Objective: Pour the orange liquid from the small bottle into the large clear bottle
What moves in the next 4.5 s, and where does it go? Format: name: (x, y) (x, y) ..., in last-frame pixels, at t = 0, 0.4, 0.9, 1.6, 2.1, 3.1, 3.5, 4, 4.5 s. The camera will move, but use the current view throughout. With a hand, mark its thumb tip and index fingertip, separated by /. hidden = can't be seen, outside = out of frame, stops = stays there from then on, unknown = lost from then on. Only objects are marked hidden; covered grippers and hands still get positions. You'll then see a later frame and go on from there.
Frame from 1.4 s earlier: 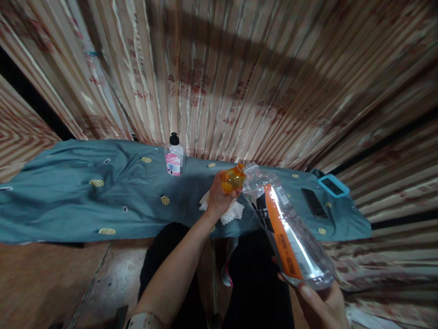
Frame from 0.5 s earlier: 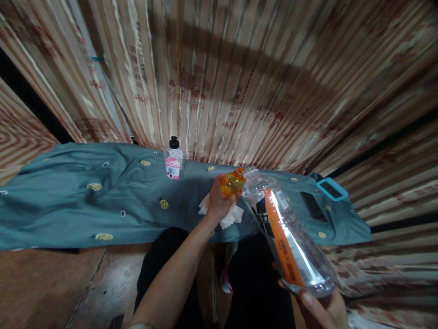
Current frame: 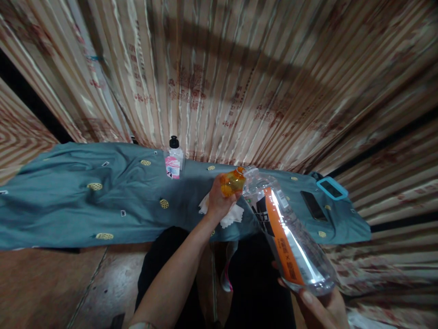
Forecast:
large clear bottle with orange label: (287, 232) (286, 231) (285, 231) (284, 230) (283, 231) (284, 230) (281, 229) (279, 225) (279, 225)

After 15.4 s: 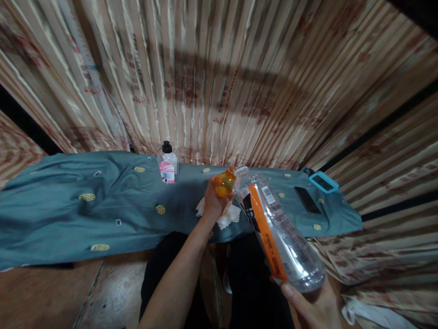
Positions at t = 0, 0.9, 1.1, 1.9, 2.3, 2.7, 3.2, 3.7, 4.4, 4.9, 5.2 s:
right hand: (281, 276)/(295, 250) (281, 275)/(295, 250) (281, 275)/(295, 250) (280, 275)/(294, 250) (280, 274)/(294, 249) (281, 272)/(295, 250) (280, 271)/(296, 248) (284, 267)/(297, 248) (280, 274)/(296, 248) stops

